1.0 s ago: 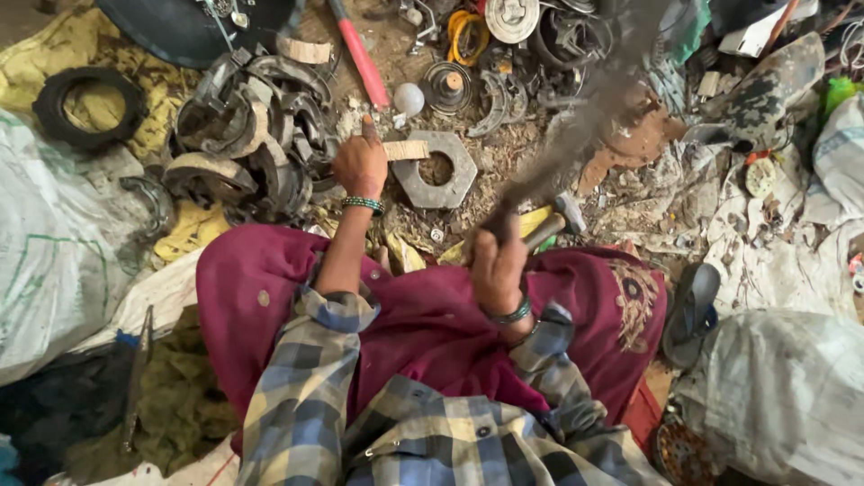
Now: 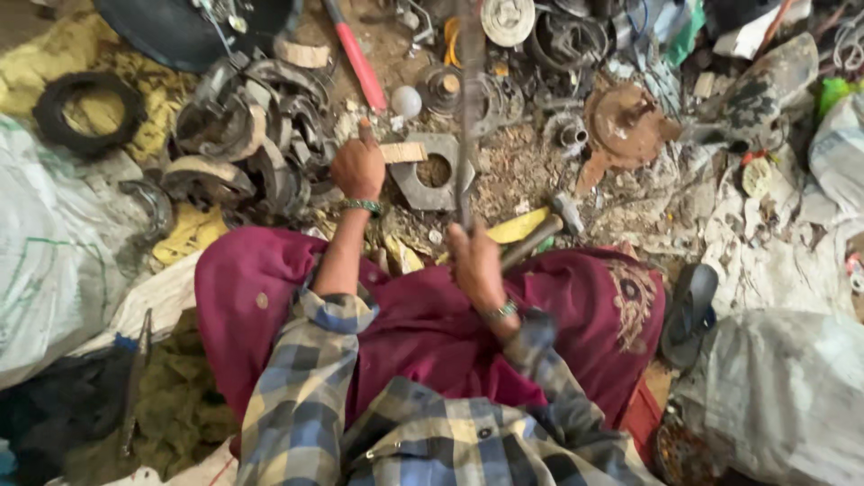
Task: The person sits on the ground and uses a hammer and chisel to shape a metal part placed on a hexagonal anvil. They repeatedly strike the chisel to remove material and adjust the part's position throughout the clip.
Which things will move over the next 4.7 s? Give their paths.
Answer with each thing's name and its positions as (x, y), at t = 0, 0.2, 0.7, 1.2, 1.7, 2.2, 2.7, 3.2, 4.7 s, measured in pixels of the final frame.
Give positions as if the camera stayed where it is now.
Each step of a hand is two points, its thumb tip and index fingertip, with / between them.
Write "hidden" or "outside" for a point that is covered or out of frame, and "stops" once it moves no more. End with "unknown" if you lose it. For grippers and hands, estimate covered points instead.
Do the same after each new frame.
long curved machete blade: (468, 115) (685, 191) (628, 137) (465, 144) (496, 177) (486, 197) (493, 197) (489, 176) (489, 167)
curved brake shoe with tan lining: (394, 153) (397, 151) (394, 152) (386, 152) (394, 165) (444, 195) (447, 195) (446, 192) (450, 187)
left hand: (366, 119)/(369, 155) (368, 118)/(368, 154) (367, 117)/(369, 153) (355, 122)/(361, 155) (375, 145)/(380, 167) (435, 234)/(441, 207) (447, 224)/(441, 188) (434, 222)/(439, 192) (447, 218)/(439, 201)
right hand: (456, 233)/(458, 240) (499, 236)/(490, 227) (498, 229)/(489, 223) (467, 236)/(468, 241) (483, 245)/(481, 254) (474, 253)/(472, 260) (478, 256)/(479, 252) (478, 252)/(494, 233) (471, 241)/(482, 237)

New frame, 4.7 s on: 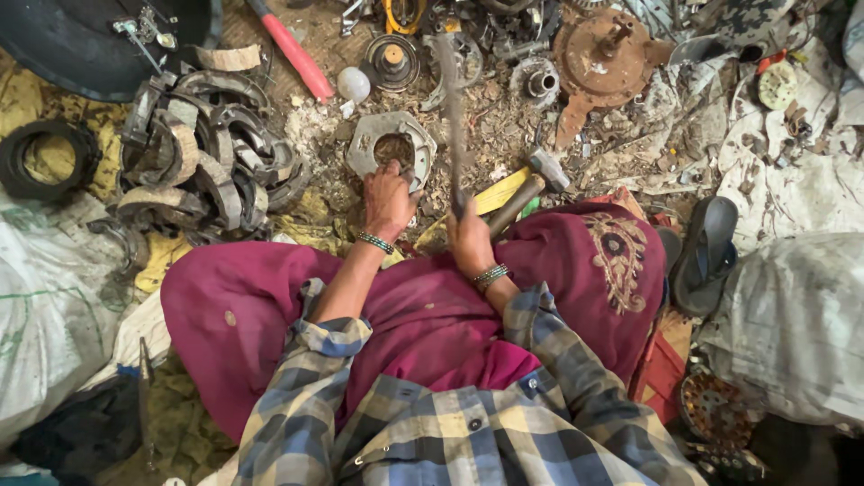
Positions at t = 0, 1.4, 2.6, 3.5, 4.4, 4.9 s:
long curved machete blade: (454, 132) (452, 128) (441, 132) (448, 153) (466, 132) (452, 151)
curved brake shoe with tan lining: (417, 162) (415, 160) (416, 162) (379, 128) (377, 131) (385, 136)
left hand: (421, 194)/(409, 179) (401, 190)/(403, 180) (409, 193)/(403, 171) (371, 152)/(364, 120) (363, 152)/(362, 142) (362, 148)/(366, 137)

